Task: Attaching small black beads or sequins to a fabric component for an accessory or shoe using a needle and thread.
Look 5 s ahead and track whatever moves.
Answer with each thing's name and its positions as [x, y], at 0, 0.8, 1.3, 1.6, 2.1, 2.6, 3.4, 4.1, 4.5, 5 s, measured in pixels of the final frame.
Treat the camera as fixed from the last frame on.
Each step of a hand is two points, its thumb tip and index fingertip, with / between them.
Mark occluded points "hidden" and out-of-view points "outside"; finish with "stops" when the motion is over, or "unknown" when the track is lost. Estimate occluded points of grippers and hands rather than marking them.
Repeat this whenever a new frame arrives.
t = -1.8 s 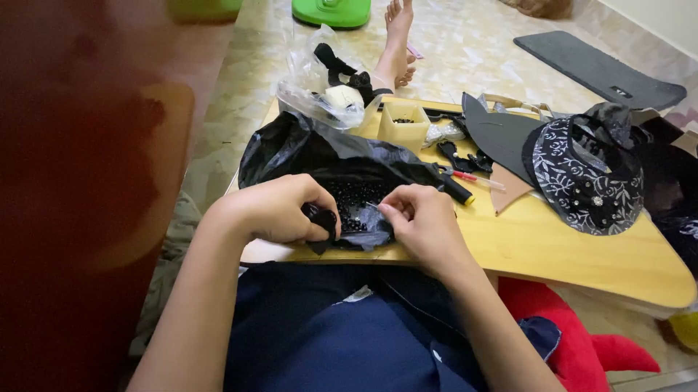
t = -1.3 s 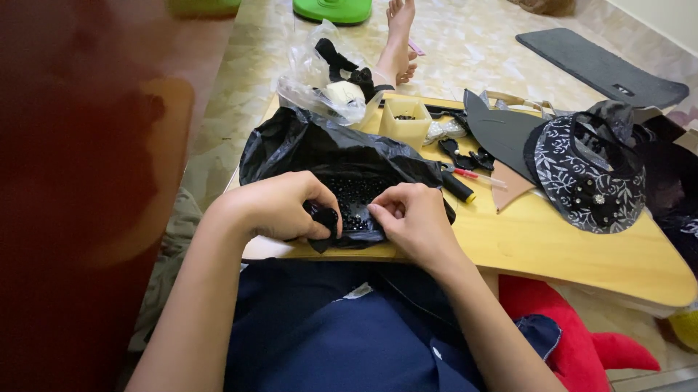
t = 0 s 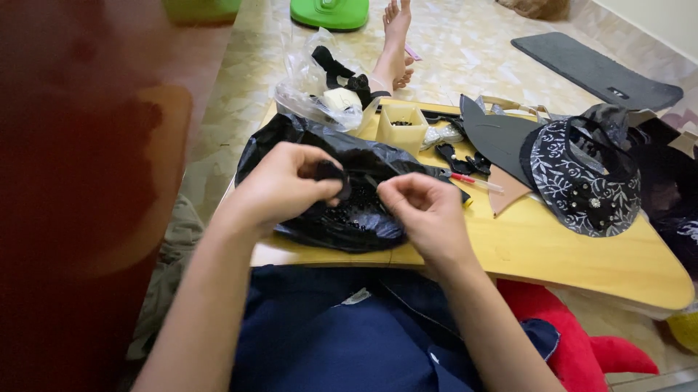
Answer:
black beaded fabric piece: [332, 181] [372, 167] [371, 168] [372, 167] [372, 170] [374, 169] [382, 164] [332, 176] [342, 177] [352, 177]
sewing needle with thread: [374, 185] [385, 142] [381, 144] [381, 144] [382, 145] [384, 143] hidden hidden hidden hidden
left hand: [339, 189]/[344, 176] [369, 145]/[365, 136] [366, 142]/[362, 138] [367, 144]/[365, 137] [366, 144]/[363, 136] [368, 145]/[366, 137] [391, 156]/[408, 152] [331, 174]/[335, 165] [357, 167]/[357, 157] [352, 170]/[354, 159]
right hand: [374, 189]/[373, 189] [395, 147]/[395, 153] [392, 150]/[394, 154] [393, 149]/[395, 153] [394, 150]/[395, 153] [392, 148]/[395, 155] [406, 139]/[403, 144] [556, 140]/[538, 151] [529, 146]/[511, 161] [519, 140]/[502, 156]

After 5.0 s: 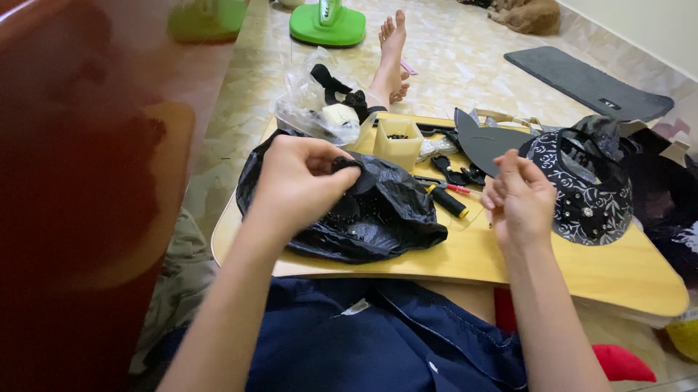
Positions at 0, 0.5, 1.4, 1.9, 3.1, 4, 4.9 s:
black beaded fabric piece: [349, 183] [373, 171] [380, 191] [381, 196] [378, 190] [381, 185] [380, 181]
sewing needle with thread: hidden hidden [401, 160] [389, 169] hidden hidden hidden
left hand: [349, 177]/[351, 165] [373, 174]/[377, 160] [376, 172]/[380, 161] [375, 176]/[380, 165] [368, 172]/[374, 158] [382, 164]/[387, 151] [376, 160]/[379, 148]
right hand: [513, 145]/[497, 160] [386, 168]/[393, 144] [409, 160]/[410, 154] [390, 175]/[395, 165] [448, 159]/[438, 163] [396, 175]/[386, 165] [422, 169]/[419, 173]

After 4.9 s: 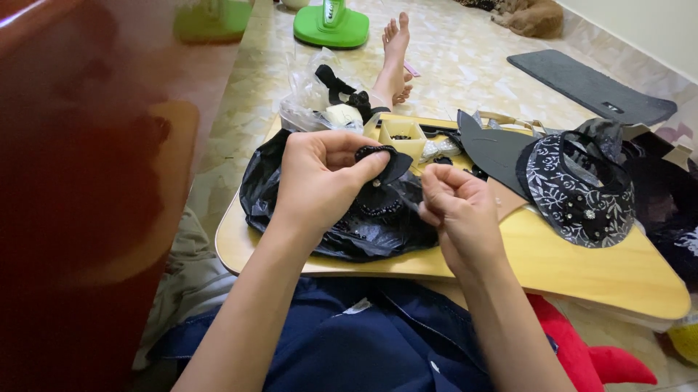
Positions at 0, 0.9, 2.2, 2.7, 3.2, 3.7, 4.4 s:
black beaded fabric piece: [381, 181] [384, 201] stops
sewing needle with thread: hidden hidden [429, 167] [429, 158] [417, 174] stops
left hand: [377, 160]/[380, 149] [405, 187]/[402, 173] [404, 171]/[399, 162] [399, 171]/[398, 160] [402, 176]/[399, 164] stops
right hand: [422, 170]/[419, 173] [438, 157]/[432, 166] [432, 167]/[425, 174] [440, 157]/[432, 158] [420, 166]/[417, 175] stops

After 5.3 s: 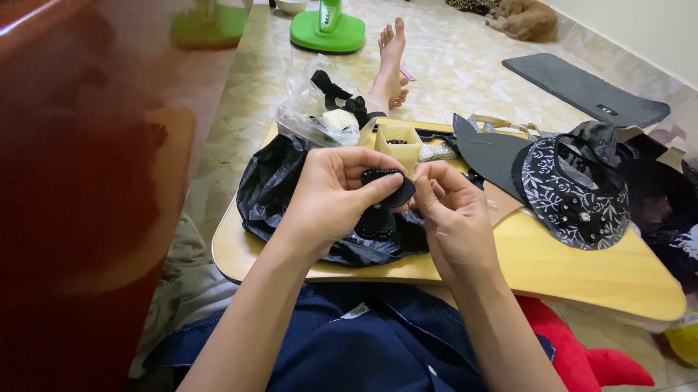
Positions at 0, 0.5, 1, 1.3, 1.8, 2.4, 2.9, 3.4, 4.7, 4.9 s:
black beaded fabric piece: [383, 201] [383, 201] [383, 203] [382, 203] [377, 202] [317, 184] [330, 222] [327, 213] [324, 201] [330, 207]
left hand: [400, 180]/[397, 167] [402, 179]/[399, 168] [403, 180]/[401, 168] [401, 180]/[399, 169] [394, 182]/[393, 169] [311, 184]/[318, 170] [334, 225]/[342, 223] [341, 216]/[342, 216] [330, 185]/[331, 174] [342, 193]/[338, 177]
right hand: [413, 172]/[411, 178] [408, 172]/[408, 176] [412, 173]/[409, 177] [413, 175]/[407, 179] [406, 177]/[408, 165] [551, 141]/[538, 151] [539, 178]/[527, 186] [513, 184]/[503, 194] [498, 185]/[488, 193] [498, 184]/[489, 192]

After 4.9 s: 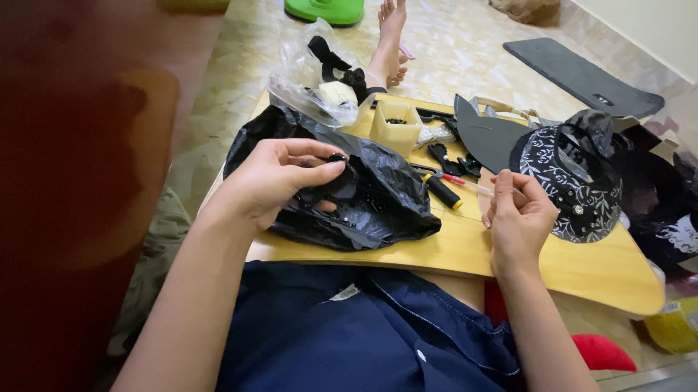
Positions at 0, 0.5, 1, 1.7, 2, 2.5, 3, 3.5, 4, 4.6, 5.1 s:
black beaded fabric piece: [330, 182] [309, 243] [295, 255] [271, 249] [266, 248] [267, 246] [255, 243] stops
sewing needle with thread: hidden [391, 178] [376, 195] [339, 193] [348, 191] [361, 188] hidden hidden hidden hidden [361, 180]
left hand: [343, 170]/[339, 153] [321, 241]/[331, 215] [310, 262]/[320, 239] [287, 260]/[298, 237] [284, 259]/[297, 236] [285, 252]/[298, 234] [314, 190]/[317, 195] [321, 169]/[321, 134] [351, 198]/[347, 198] [349, 191]/[344, 196] [356, 163]/[347, 163]
right hand: [505, 171]/[494, 178] [403, 173]/[397, 173] [389, 208]/[383, 202] [353, 190]/[349, 194] [307, 189]/[309, 196] [378, 188]/[372, 190] [400, 168]/[392, 175] [391, 172]/[387, 176] [383, 176]/[382, 180] [393, 170]/[390, 174] [371, 180]/[359, 182]

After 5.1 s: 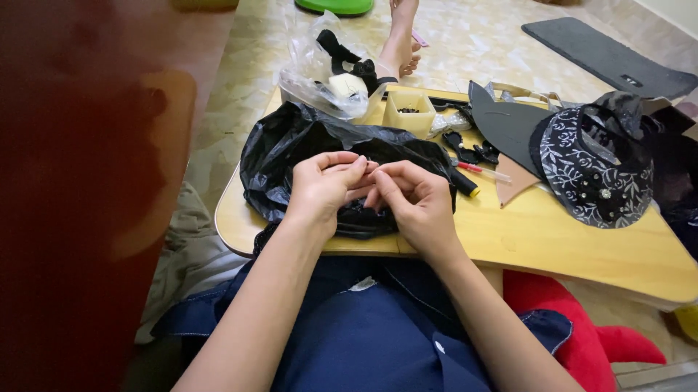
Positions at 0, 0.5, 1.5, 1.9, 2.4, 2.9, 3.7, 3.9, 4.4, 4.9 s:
sewing needle with thread: [369, 174] [368, 169] [392, 157] [385, 161] [376, 173] [380, 171] [400, 155] [400, 156] [375, 173] [376, 171]
left hand: [363, 157]/[354, 158] [362, 155]/[355, 161] [359, 198]/[353, 199] [365, 170]/[360, 169] [368, 155]/[362, 154] [378, 165]/[366, 155] [359, 200]/[357, 200] [360, 195]/[357, 196] [367, 157]/[354, 150] [371, 160]/[359, 147]
right hand: [379, 174]/[367, 176] [379, 181]/[367, 179] [395, 167]/[387, 174] [390, 173]/[381, 180] [383, 180]/[374, 187] [385, 178]/[376, 184] [403, 165]/[395, 173] [403, 166]/[393, 174] [381, 178]/[374, 188] [382, 179]/[374, 186]

